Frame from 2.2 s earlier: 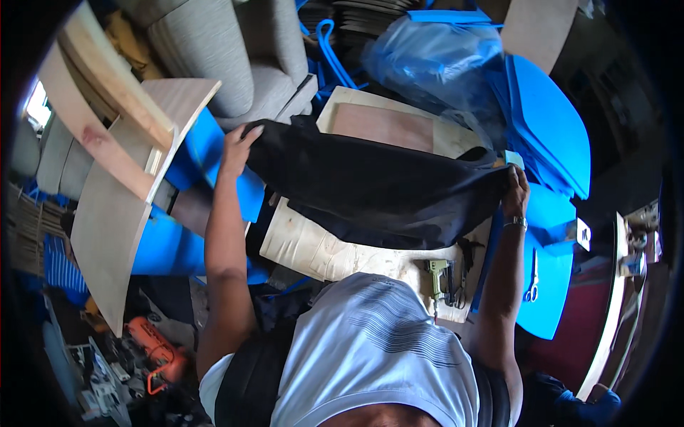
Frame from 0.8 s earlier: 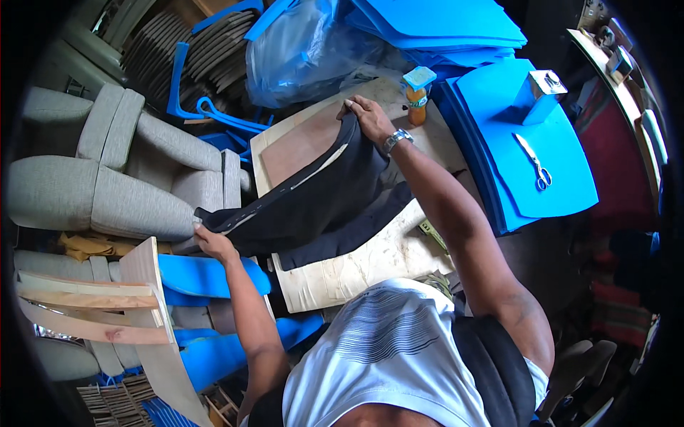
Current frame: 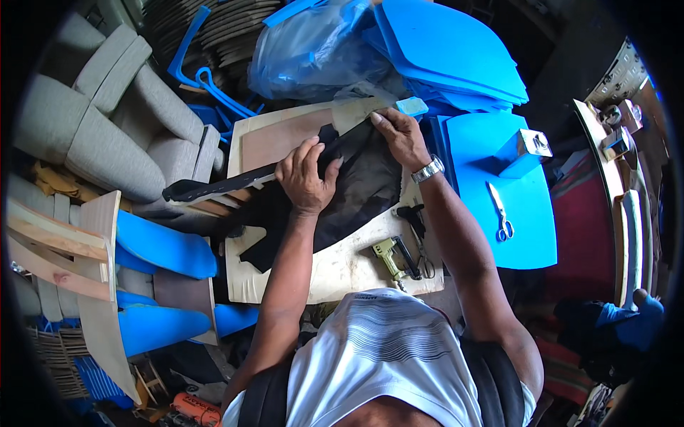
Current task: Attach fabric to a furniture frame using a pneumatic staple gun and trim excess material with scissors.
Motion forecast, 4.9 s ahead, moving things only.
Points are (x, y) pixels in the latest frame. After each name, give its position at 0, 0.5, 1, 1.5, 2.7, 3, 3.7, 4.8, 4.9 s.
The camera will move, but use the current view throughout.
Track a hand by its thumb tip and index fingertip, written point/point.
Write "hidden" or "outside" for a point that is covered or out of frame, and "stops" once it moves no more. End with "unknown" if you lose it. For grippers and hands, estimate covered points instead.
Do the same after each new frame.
black fabric sheet: (347, 192) (355, 180) (357, 174) (355, 171) (351, 160) (357, 158) (346, 162) (328, 180) (331, 187)
wooden chair frame with plywood seat: (273, 158) (281, 147) (283, 145) (284, 141) (297, 126) (318, 123) (276, 133) (247, 155) (249, 160)
green pneumatic staple gun: (393, 257) (393, 257) (393, 257) (393, 257) (393, 257) (390, 244) (414, 211) (337, 111) (340, 117)
left hand: (336, 157)/(322, 145) (323, 150)/(320, 142) (341, 149)/(330, 138) (329, 147)/(323, 150) (325, 144)/(334, 128) (323, 147)/(333, 132) (317, 146)/(324, 129) (308, 142)/(302, 124) (307, 144)/(300, 127)
right hand: (373, 118)/(370, 119) (385, 120)/(370, 117) (368, 120)/(362, 109) (342, 109)/(347, 109) (396, 218)/(398, 217) (388, 256)/(391, 252) (405, 223)/(413, 224) (337, 139)/(361, 139) (341, 142)/(365, 144)

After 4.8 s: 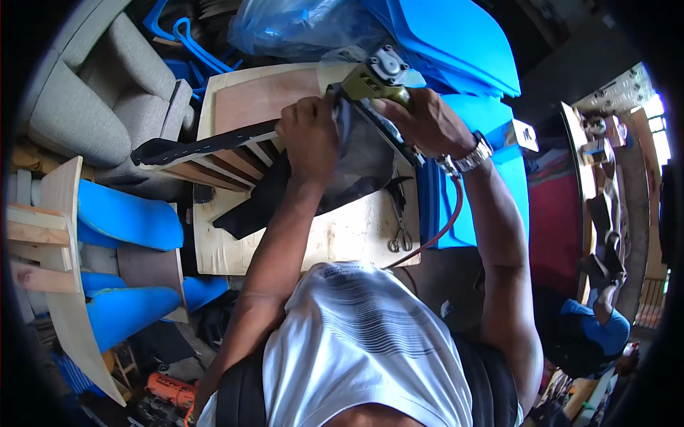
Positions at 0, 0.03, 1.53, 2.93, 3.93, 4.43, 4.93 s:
black fabric sheet: (353, 160) (356, 168) (272, 188) (221, 218) (247, 229) (228, 228) (222, 228)
wooden chair frame with plywood seat: (256, 120) (259, 126) (235, 130) (183, 177) (207, 175) stops
green pneumatic staple gun: (379, 88) (384, 99) (358, 255) (314, 192) (319, 257) (314, 257) (296, 263)
left hand: (334, 115)/(332, 94) (334, 117)/(330, 96) (178, 198)/(179, 182) (184, 245)/(181, 240) (215, 237)/(207, 233) (196, 230)/(189, 230) (207, 242)/(194, 237)
right hand: (386, 120)/(400, 123) (387, 124)/(403, 129) (354, 259)/(362, 258) (338, 181)/(340, 184) (323, 251)/(334, 249) (320, 254)/(332, 252) (313, 258)/(326, 259)

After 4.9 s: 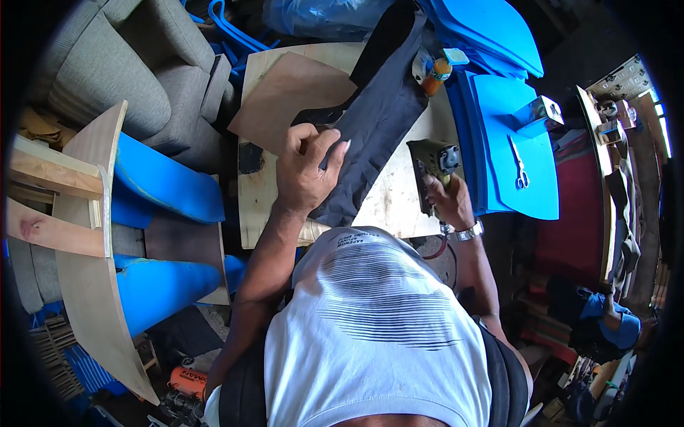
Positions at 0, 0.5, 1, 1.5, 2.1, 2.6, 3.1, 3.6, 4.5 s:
black fabric sheet: (374, 123) (368, 122) (365, 109) (400, 112) (388, 127) (366, 124) (345, 127) (322, 131) (342, 78)
wooden chair frame with plywood seat: (299, 101) (296, 101) (303, 98) (303, 98) (303, 98) (296, 98) (286, 94) (266, 101) (267, 101)
green pneumatic staple gun: (436, 165) (448, 137) (413, 120) (473, 148) (476, 147) (453, 135) (387, 127) (362, 120) (414, 216)
left hand: (342, 146)/(339, 132) (338, 141)/(330, 123) (352, 146)/(344, 134) (441, 176)/(440, 168) (363, 160)/(358, 149) (326, 136)/(320, 133) (314, 123)/(307, 126) (294, 120)/(286, 124) (356, 117)/(331, 96)
right hand: (425, 179)/(431, 183) (448, 174)/(443, 150) (412, 164)/(417, 143) (466, 157)/(464, 162) (469, 155)/(469, 159) (443, 154)/(445, 158) (382, 163)/(398, 162) (346, 148)/(378, 159) (407, 221)/(412, 230)

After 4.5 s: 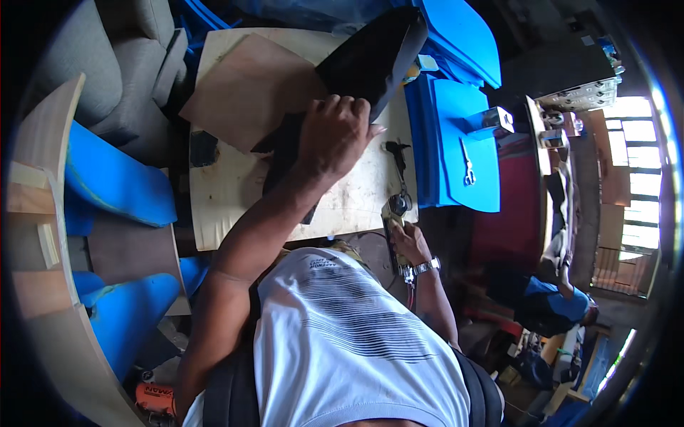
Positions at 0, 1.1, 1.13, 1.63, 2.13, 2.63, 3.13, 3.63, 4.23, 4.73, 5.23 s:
black fabric sheet: (358, 85) (413, 146) (413, 146) (419, 156) (382, 146) (371, 133) (385, 133) (389, 133) (389, 139) (358, 148) (387, 145)
wooden chair frame with plywood seat: (262, 94) (430, 89) (430, 89) (405, 88) (381, 83) (387, 74) (395, 75) (404, 75) (401, 74) (376, 80) (376, 80)
green pneumatic staple gun: (397, 219) (381, 188) (381, 189) (383, 198) stops
large dark-handled metal scissors: (403, 187) (403, 187) (403, 187) (403, 187) (403, 187) (403, 187) (407, 192) (395, 184) (451, 174) (515, 117) (537, 103)
small black fabric scrap: (397, 152) (397, 152) (397, 152) (397, 152) (397, 152) (397, 152) (397, 152) (397, 152) (435, 144) (428, 98) (317, 2)
left hand: (380, 134)/(357, 108) (388, 179)/(386, 172) (384, 182)/(382, 176) (398, 121)/(407, 101) (375, 125)/(362, 101) (382, 127)/(366, 111) (407, 108)/(391, 98) (417, 103)/(411, 93) (422, 105)/(422, 100) (465, 113)/(462, 83) (322, 7)/(306, 3)
right hand: (391, 224)/(392, 231) (385, 206)/(384, 189) (385, 205)/(382, 190) (458, 135)/(461, 125) (455, 132)/(452, 127) (403, 201)/(403, 200) (412, 200)/(409, 199) (381, 204)/(382, 205) (455, 195)/(460, 195) (555, 137)/(555, 116) (564, 142)/(566, 123)

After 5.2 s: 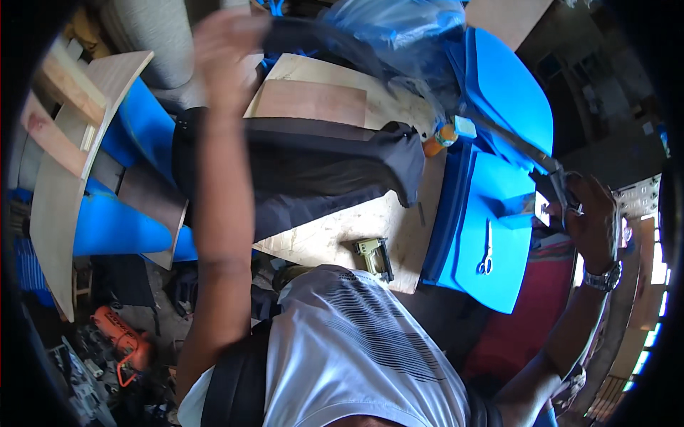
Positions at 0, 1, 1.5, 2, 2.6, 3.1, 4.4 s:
black fabric sheet: (310, 171) (300, 173) (303, 173) (306, 182) (303, 172) (263, 167) (214, 167)
wooden chair frame with plywood seat: (310, 107) (282, 101) (293, 100) (291, 106) (318, 100) (279, 102) (233, 103)
large dark-handled metal scissors: (540, 158) (440, 103) (435, 100) (419, 110) (396, 111) (334, 95) (154, 103)
left hand: (249, 41)/(243, 39) (346, 138)/(339, 135) (349, 137)/(341, 131) (351, 136)/(352, 129) (314, 134)/(317, 127) (242, 130)/(246, 119) (162, 140)/(165, 125)
right hand: (569, 211)/(572, 180) (494, 135)/(480, 90) (495, 127)/(475, 82) (473, 130)/(470, 97) (464, 143)/(465, 101) (425, 132)/(411, 70) (216, 113)/(202, 60)

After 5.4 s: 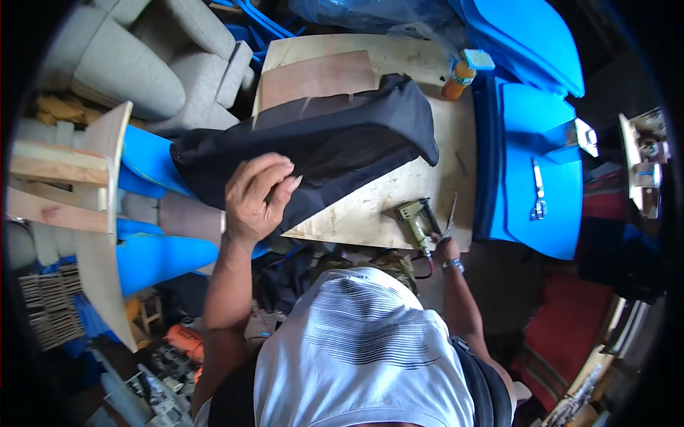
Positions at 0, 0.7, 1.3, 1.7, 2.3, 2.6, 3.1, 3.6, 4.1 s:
black fabric sheet: (315, 144) (315, 144) (306, 153) (302, 162) (320, 149) (320, 149) (338, 156) (345, 161) (347, 162)
wooden chair frame with plywood seat: (317, 83) (317, 83) (307, 87) (304, 97) (315, 91) (315, 91) (324, 76) stops
large dark-handled metal scissors: (449, 222) (459, 203) (466, 208) (472, 213) stops
left hand: (295, 179)/(288, 168) (210, 200)/(205, 191) (237, 190)/(220, 183) (215, 202)/(205, 200) (260, 230)/(255, 221) (336, 198)/(339, 189) (356, 105)/(343, 102) (359, 104)/(350, 94) (364, 117)/(359, 102)
right hand: (432, 236)/(438, 243) (447, 216)/(447, 215) (407, 153)/(410, 131) (393, 194)/(395, 188) (424, 210)/(433, 203) (432, 174)/(432, 165) (401, 106)/(390, 80) (393, 106)/(386, 92) (388, 101)/(387, 95)

